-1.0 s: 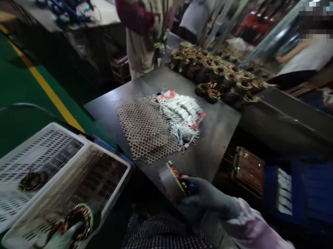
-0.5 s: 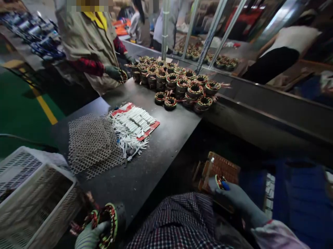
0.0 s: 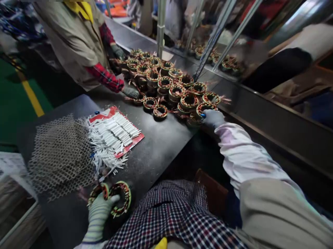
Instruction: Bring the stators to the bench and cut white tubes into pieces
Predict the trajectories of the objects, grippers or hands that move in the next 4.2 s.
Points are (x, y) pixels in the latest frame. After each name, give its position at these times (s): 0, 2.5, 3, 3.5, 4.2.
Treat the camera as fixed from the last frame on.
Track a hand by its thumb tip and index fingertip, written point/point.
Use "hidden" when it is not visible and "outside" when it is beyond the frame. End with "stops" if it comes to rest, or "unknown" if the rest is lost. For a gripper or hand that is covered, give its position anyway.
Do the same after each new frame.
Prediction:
off-white plastic crate: (16, 214) hidden hidden outside outside
right hand: (202, 119)/(203, 118) outside (15, 238)/(36, 236) (58, 194)/(64, 191) (28, 211)/(38, 206)

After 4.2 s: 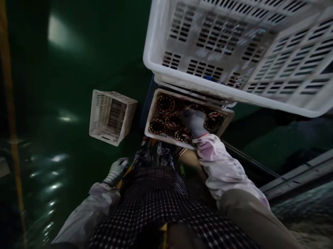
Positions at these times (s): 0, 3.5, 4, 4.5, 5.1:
left hand: (128, 160)/(129, 159) outside unknown
right hand: (181, 113)/(184, 115) outside outside outside outside

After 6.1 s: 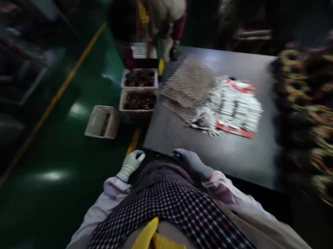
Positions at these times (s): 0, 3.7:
left hand: (142, 155)/(142, 154) outside
right hand: (174, 158)/(170, 153) outside

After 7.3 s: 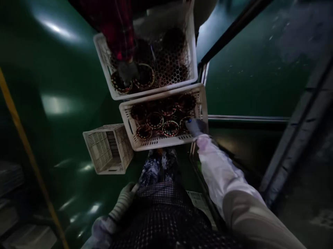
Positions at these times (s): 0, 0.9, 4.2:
left hand: (139, 184)/(138, 185) (143, 178)/(145, 178) outside
right hand: (187, 119)/(189, 122) (146, 119)/(151, 119) outside

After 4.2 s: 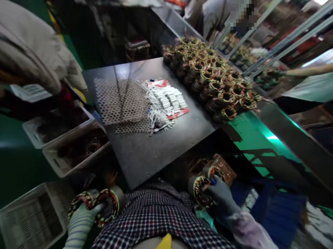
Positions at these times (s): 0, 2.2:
left hand: (101, 200)/(99, 197) (123, 230)/(121, 229)
right hand: (207, 185)/(205, 178) (168, 147)/(166, 144)

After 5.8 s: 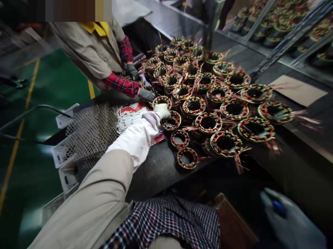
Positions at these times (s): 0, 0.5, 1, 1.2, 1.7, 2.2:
pair of copper-wound stators: (166, 113) (175, 117) hidden hidden hidden hidden
plastic mesh sheet: hidden hidden (85, 171) (85, 171) (89, 164) (84, 164)
left hand: (170, 118)/(166, 112) (158, 146)/(160, 140) outside (44, 244)/(49, 239) (83, 168)/(84, 162) (77, 169)/(80, 167)

